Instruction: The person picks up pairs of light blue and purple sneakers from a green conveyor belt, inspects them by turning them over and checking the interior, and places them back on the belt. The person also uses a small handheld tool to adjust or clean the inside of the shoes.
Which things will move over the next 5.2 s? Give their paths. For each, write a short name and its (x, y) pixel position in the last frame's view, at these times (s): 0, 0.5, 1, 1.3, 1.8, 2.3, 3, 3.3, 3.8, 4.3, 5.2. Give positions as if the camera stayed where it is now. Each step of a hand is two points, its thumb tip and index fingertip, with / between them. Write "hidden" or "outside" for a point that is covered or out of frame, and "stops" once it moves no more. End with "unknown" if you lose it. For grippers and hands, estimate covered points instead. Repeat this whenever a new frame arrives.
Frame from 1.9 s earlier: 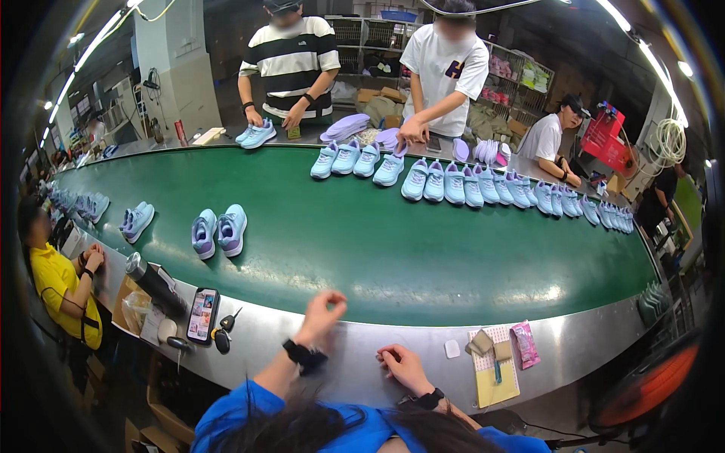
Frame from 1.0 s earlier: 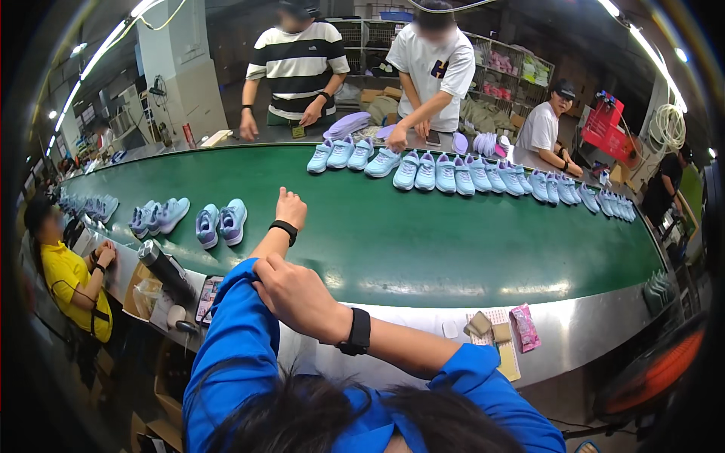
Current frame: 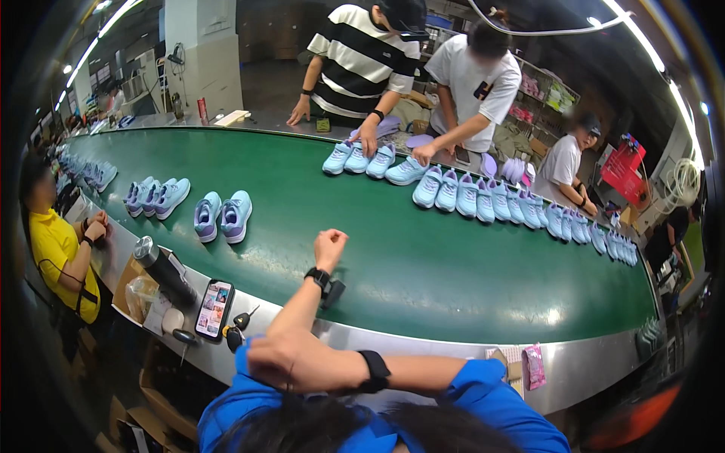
light blue and purple sneaker: (381, 162) (381, 162) (381, 162) (381, 162) (381, 162) (381, 162) (381, 162) (381, 162) (381, 162) (381, 162) (406, 288)
left hand: (342, 235)/(343, 238) (382, 277)/(385, 282) (393, 282)/(395, 288) (395, 282)/(396, 288) (399, 284)/(400, 286) (402, 281)/(403, 283) (409, 278)/(408, 282) (412, 273)/(414, 278) (397, 279)/(409, 281) (404, 283)/(417, 287) (399, 276)/(393, 263)
right hand: (265, 377)/(257, 367) (380, 220)/(385, 213) (381, 215)/(385, 209) (381, 216)/(382, 211) (385, 216)/(386, 211) (384, 214)/(386, 210) (384, 214)/(389, 210) (380, 212)/(386, 206) (368, 182)/(379, 173) (375, 175)/(386, 174) (461, 304)/(465, 297)

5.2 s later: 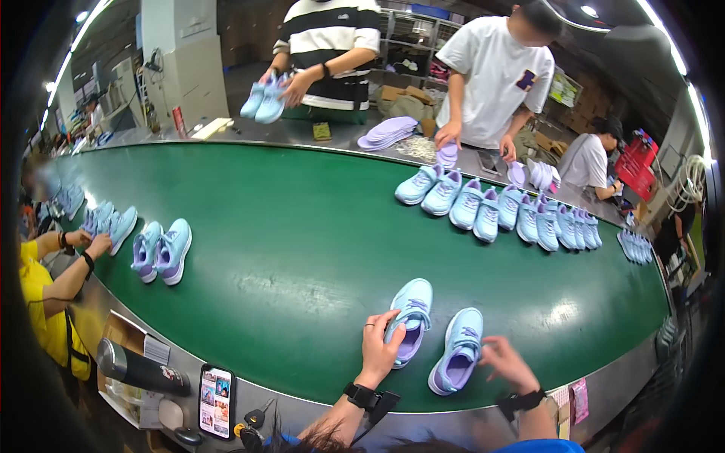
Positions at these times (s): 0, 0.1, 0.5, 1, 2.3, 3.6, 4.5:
light blue and purple sneaker: (409, 319) (401, 325) (398, 335) (434, 409) (411, 420) (243, 264) (225, 282)
light blue and purple sneaker: (458, 351) (451, 351) (444, 344) (485, 394) (468, 416) (295, 279) (273, 286)
left hand: (403, 328)/(394, 310) (402, 338)/(390, 313) (389, 352)/(391, 330) (434, 450)/(430, 418) outside/(403, 446) (280, 334)/(263, 311) (422, 338)/(419, 342)
right hand: (481, 354)/(485, 341) (446, 371)/(473, 342) (452, 361)/(452, 348) (490, 422)/(474, 410) (485, 447)/(503, 423) (466, 442)/(468, 432) (379, 218)/(396, 205)

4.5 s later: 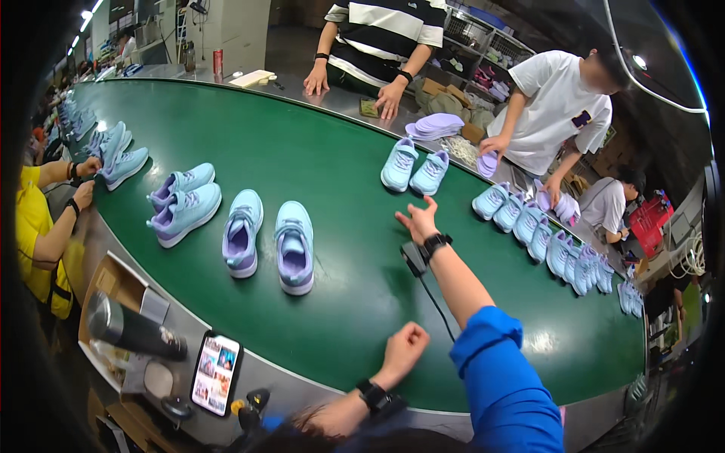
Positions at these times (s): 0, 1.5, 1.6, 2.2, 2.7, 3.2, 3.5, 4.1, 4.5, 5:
light blue and purple sneaker: (399, 164) (429, 302) (426, 307) (413, 362) (413, 392) (422, 393) (425, 393) (432, 402) (442, 412) (442, 417)
light blue and purple sneaker: (429, 173) (481, 361) (495, 368) (509, 398) (499, 417) (490, 425) (480, 423) (514, 444) outside outside
left hand: (425, 332)/(421, 335) (453, 338)/(445, 328) (450, 348)/(455, 348) (441, 440)/(438, 404) (430, 451)/(437, 430) (453, 449)/(438, 432) outside/(463, 444) outside/(501, 440) outside/(527, 448) outside
right hand: (405, 205)/(423, 196) (475, 379)/(477, 371) (489, 385)/(482, 378) (502, 426)/(515, 392) (489, 440)/(511, 417) (504, 433)/(489, 424) (498, 435)/(488, 430) outside/(510, 440) outside outside

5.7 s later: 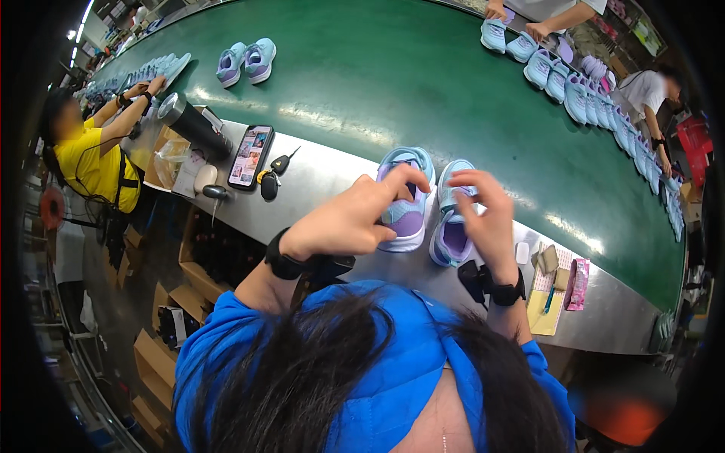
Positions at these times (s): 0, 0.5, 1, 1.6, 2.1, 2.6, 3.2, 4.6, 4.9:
light blue and purple sneaker: (404, 198) (410, 192) (315, 53) (252, 35) stops
light blue and purple sneaker: (453, 213) (451, 208) (349, 65) (274, 30) stops
left hand: (390, 235)/(427, 191) (427, 262)/(438, 238) (319, 95)/(319, 58) (445, 195)/(443, 198) (421, 178)/(424, 173) (477, 173)/(486, 184) (464, 133)/(473, 143) (451, 134)/(453, 139) (450, 132)/(449, 140)
right hand: (456, 192)/(457, 180) (452, 241)/(465, 221) (464, 235)/(459, 230) (460, 240)/(453, 244) (518, 185)/(511, 175) (494, 222)/(483, 222) (493, 222)/(485, 227) (463, 46)/(465, 42) (459, 43)/(471, 42)

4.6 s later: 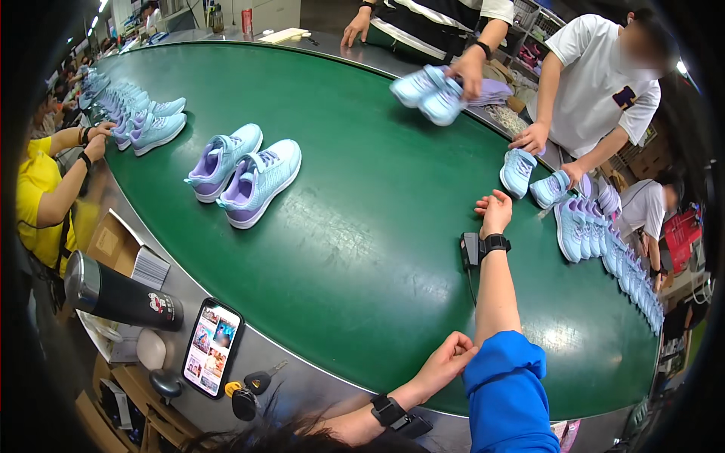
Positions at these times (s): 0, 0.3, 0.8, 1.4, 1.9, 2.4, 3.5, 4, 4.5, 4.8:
light blue and purple sneaker: (518, 172) (518, 172) (518, 172) (518, 172) (518, 172) (510, 167) (465, 299) (464, 303) (481, 304) (483, 297)
light blue and purple sneaker: (549, 188) (549, 188) (549, 188) (549, 188) (549, 188) (539, 184) (488, 370) (503, 337) (526, 332) (535, 320)
left hand: (475, 348)/(474, 349) (475, 348)/(469, 351) (472, 347)/(465, 349) (473, 346)/(468, 349) (469, 356)/(470, 356) (468, 359)/(468, 359) (452, 330)/(430, 301) (447, 335)/(437, 308) (463, 353)/(471, 317) (447, 347)/(465, 303)
right hand: (491, 197)/(494, 191) (489, 194)/(501, 192) (490, 193)/(504, 191) (485, 186)/(505, 188) (500, 181)/(526, 185) (494, 177)/(520, 182) (525, 376)/(530, 360) (507, 362)/(502, 353) (529, 362)/(514, 348) (518, 365)/(556, 334)

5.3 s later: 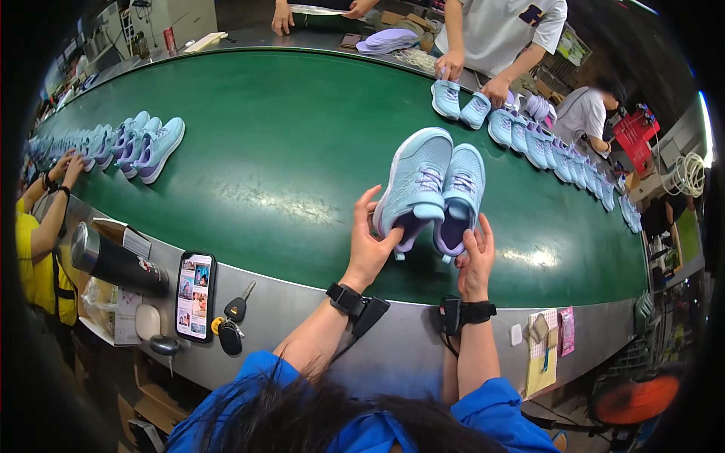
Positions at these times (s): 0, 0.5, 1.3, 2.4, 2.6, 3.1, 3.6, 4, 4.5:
light blue and purple sneaker: (412, 187) (399, 199) (271, 110) (194, 145) stops
light blue and purple sneaker: (460, 198) (437, 212) (296, 122) (222, 145) stops
light blue and purple sneaker: (445, 99) (445, 99) (445, 99) (445, 99) (372, 77) (365, 192) (383, 183) (425, 184) (422, 183)
light blue and purple sneaker: (476, 110) (476, 110) (476, 110) (476, 110) (418, 87) (432, 261) (444, 220) (466, 208) (470, 202)
left hand: (401, 230)/(380, 187) (392, 218)/(383, 205) (365, 211)/(360, 213) (400, 242)/(398, 244) (400, 240)/(398, 243) (370, 211)/(352, 195) (377, 229)/(385, 203) (390, 243)/(401, 194) (394, 232)/(394, 193)
right hand: (468, 231)/(479, 215) (456, 236)/(462, 219) (269, 143)/(287, 97) (400, 98)/(422, 100) (409, 105)/(426, 102) (474, 224)/(475, 210) (454, 242)/(443, 231) (468, 241)/(479, 214) (470, 239)/(493, 213)

